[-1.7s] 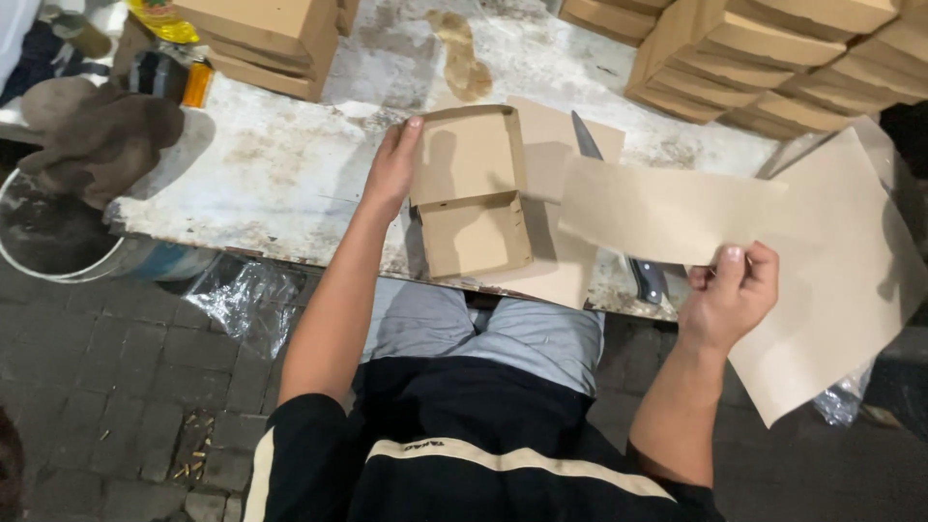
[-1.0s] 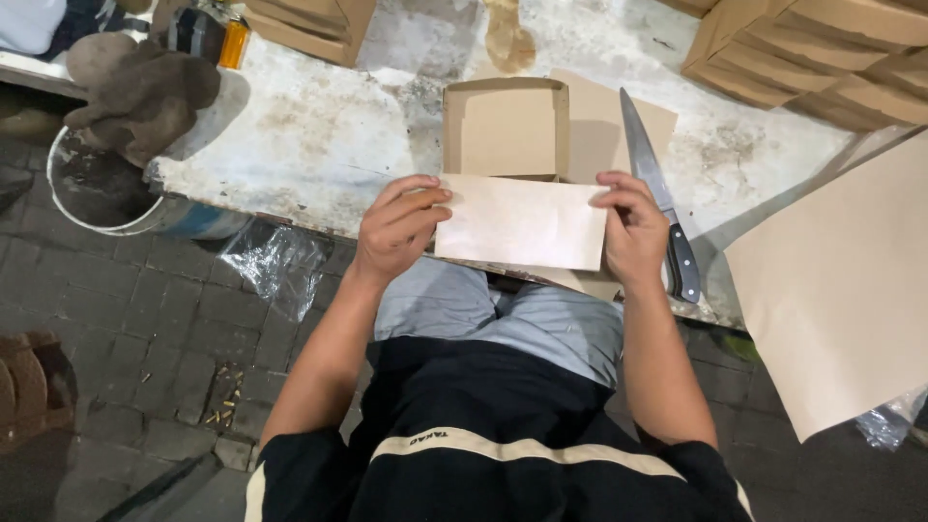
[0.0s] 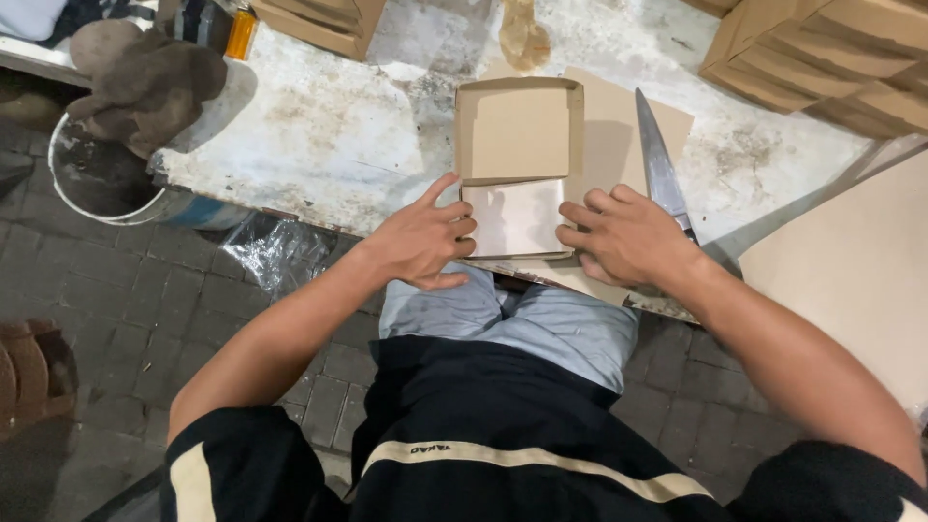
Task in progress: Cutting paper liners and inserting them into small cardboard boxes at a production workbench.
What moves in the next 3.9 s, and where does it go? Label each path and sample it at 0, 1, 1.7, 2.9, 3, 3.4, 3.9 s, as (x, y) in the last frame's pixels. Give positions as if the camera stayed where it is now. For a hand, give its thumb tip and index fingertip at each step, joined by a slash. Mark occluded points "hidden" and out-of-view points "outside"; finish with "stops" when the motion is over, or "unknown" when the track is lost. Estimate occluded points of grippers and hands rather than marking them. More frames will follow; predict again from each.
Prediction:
small brown cardboard clamshell box: (518, 171) (517, 152) (514, 151) (524, 221) (519, 224) (515, 207) (492, 204)
left hand: (467, 272)/(457, 248) (469, 255)/(464, 235) (479, 268)/(472, 228) (458, 227)/(489, 213) (464, 239)/(486, 236) (490, 271)/(486, 236) (486, 274)/(513, 240)
right hand: (582, 255)/(563, 233) (583, 248)/(548, 238) (571, 254)/(544, 233) (543, 259)/(598, 212) (548, 258)/(597, 214) (563, 254)/(601, 218) (548, 255)/(561, 224)

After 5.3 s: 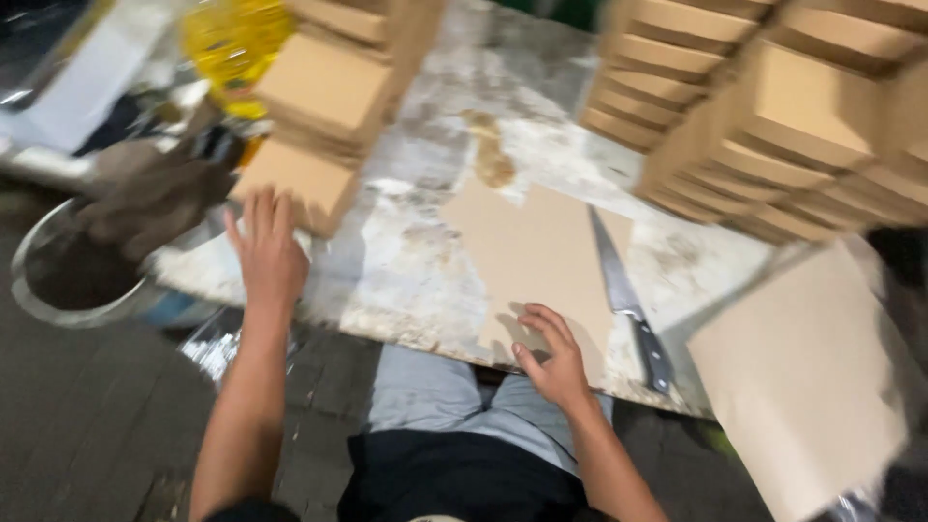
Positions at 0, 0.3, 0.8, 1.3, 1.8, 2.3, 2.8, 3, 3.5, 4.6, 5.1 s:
small brown cardboard clamshell box: (812, 104) (812, 104) (812, 108) (554, 281) (539, 290) (524, 272) (516, 259) (516, 258) (467, 238) (519, 280) (527, 269)
glossy tan paper liner strip: (558, 283) (558, 283) (558, 283) (558, 283) (558, 283) (558, 283) (558, 283) (558, 283) (548, 285) (656, 296) (539, 307)
left hand: (286, 232)/(288, 197) (438, 307)/(427, 274) (432, 297)/(428, 275) (452, 324)/(441, 282) (518, 339)/(528, 311) (491, 221)/(484, 221) (492, 205)/(455, 210) (471, 238)/(441, 216) (397, 222)/(395, 199) (473, 255)/(452, 229) (479, 301)/(465, 262)
right hand: (515, 346)/(520, 318) (685, 231)/(744, 190) (786, 147)/(813, 101) (566, 316)/(549, 296) (562, 334)/(609, 297) (545, 331)/(572, 302) (544, 333)/(569, 308) (547, 335)/(575, 304) (524, 350)/(549, 303) (684, 342)/(713, 334) (588, 322)/(618, 299)

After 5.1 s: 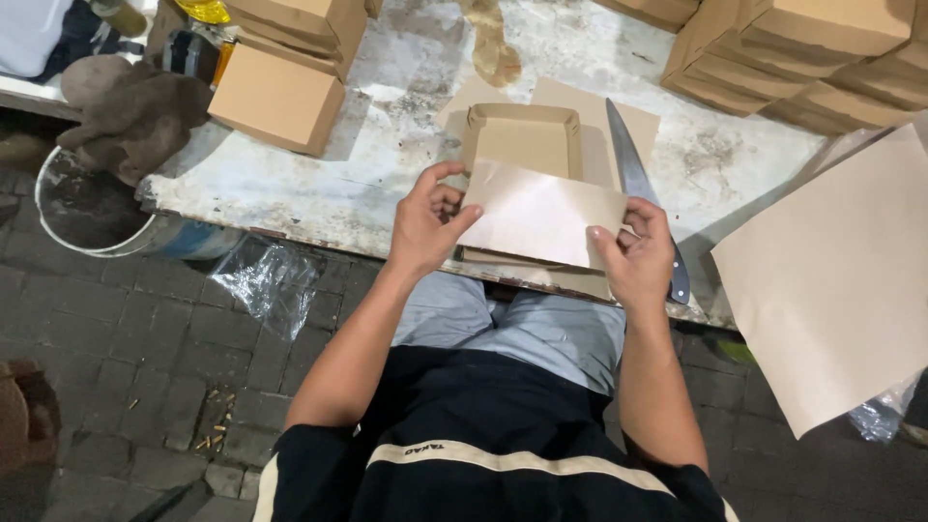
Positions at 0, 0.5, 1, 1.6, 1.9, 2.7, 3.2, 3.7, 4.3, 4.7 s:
small brown cardboard clamshell box: (522, 162) (522, 162) (522, 162) (516, 154) (514, 148) (523, 174) (527, 219) (525, 221) (508, 216) (329, 139)
glossy tan paper liner strip: (542, 215) (521, 223) (515, 222) (515, 218) (508, 214) (519, 222) hidden hidden hidden hidden
left hand: (474, 211)/(458, 168) (468, 222)/(445, 184) (464, 269)/(463, 241) (465, 263)/(464, 239) (474, 243)/(461, 235) (472, 141)/(460, 118) (461, 211)/(498, 205) (492, 266)/(495, 221) (484, 268)/(452, 228) (267, 168)/(241, 151)
right hand: (596, 228)/(630, 201) (572, 229)/(603, 197) (607, 252)/(561, 242) (584, 238)/(564, 238) (572, 242)/(561, 236) (541, 263)/(606, 212) (550, 257)/(608, 219) (569, 272)/(613, 227) (562, 251)/(572, 228) (443, 284)/(448, 234)

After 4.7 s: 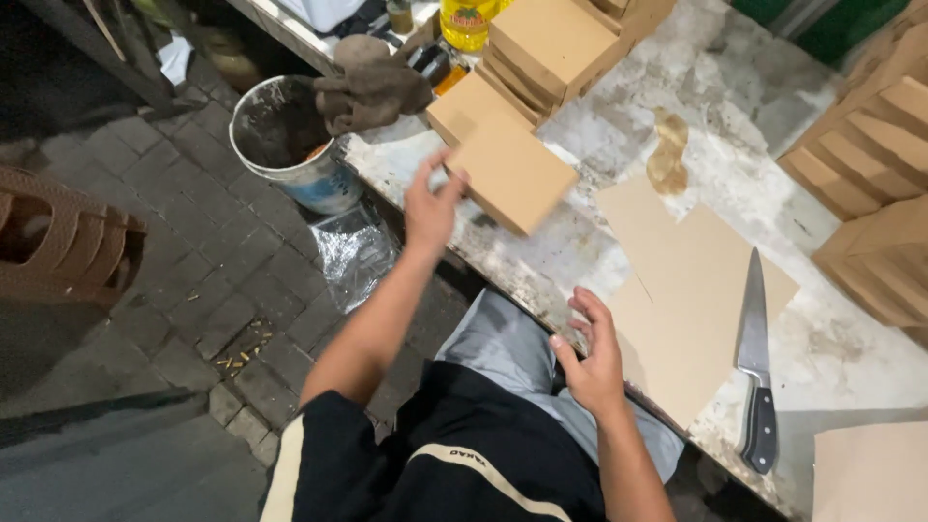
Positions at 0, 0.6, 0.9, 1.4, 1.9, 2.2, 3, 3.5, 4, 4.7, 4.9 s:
small brown cardboard clamshell box: (513, 173) (486, 104) stops
small brown cardboard clamshell box: hidden outside outside outside (759, 295) (700, 302) (684, 286) (674, 284) stops
glossy tan paper liner strip: (635, 220) (635, 220) (635, 220) (635, 220) (635, 220) (635, 220) (635, 220) (635, 220) (614, 201) (619, 186) (599, 189)
left hand: (460, 173)/(446, 151) (435, 92)/(438, 77) (494, 180)/(486, 164) (565, 269)/(569, 258) (564, 281)/(576, 256) (621, 342)/(657, 292) (695, 210)/(693, 194) (634, 181)/(636, 180) (598, 223)/(594, 165) (593, 201)/(590, 165) (572, 195)/(578, 169)
right hand: (553, 336)/(579, 296) (618, 347)/(621, 325) (811, 323)/(868, 305) outside (749, 338)/(765, 311) (671, 341)/(690, 317) (676, 362)/(705, 343) (669, 364)/(701, 355) stops

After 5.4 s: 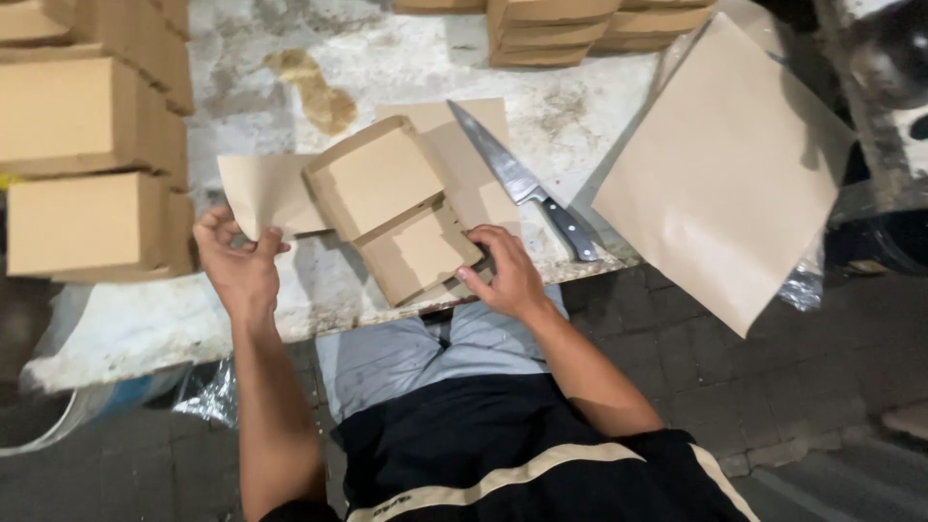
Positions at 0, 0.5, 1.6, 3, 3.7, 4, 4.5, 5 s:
small brown cardboard clamshell box: (392, 212) (383, 211) (383, 211) (390, 211) (392, 211) (382, 210) (388, 215) (410, 254)
glossy tan paper liner strip: (273, 193) (265, 206) (424, 269) (411, 251) (408, 252) (403, 252) (403, 252) hidden
left hand: (269, 231)/(225, 211) (260, 270)/(226, 264) (364, 297)/(340, 277) (404, 307)/(381, 303) (405, 302)/(378, 295) (406, 311)/(371, 261) (325, 217)/(298, 179) (365, 290)/(383, 276)
right hand: (457, 270)/(469, 237) (507, 227)/(502, 209) (479, 242)/(490, 225) (490, 269)/(464, 247) (478, 244)/(447, 240) (484, 260)/(441, 225) (442, 278)/(482, 211) (456, 272)/(491, 218)

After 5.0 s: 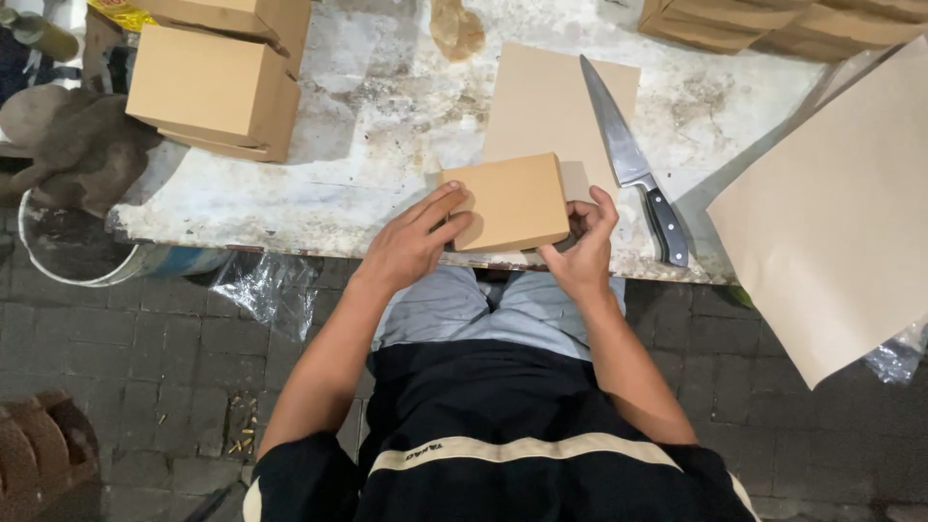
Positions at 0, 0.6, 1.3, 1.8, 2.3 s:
small brown cardboard clamshell box: (506, 203) (500, 209) (198, 97) hidden hidden
left hand: (448, 227)/(473, 218) (481, 251)/(448, 210) (155, 139)/(124, 130) unknown
right hand: (538, 235)/(596, 190) (555, 246)/(586, 211) (485, 310)/(481, 277) (852, 312)/(827, 295) outside

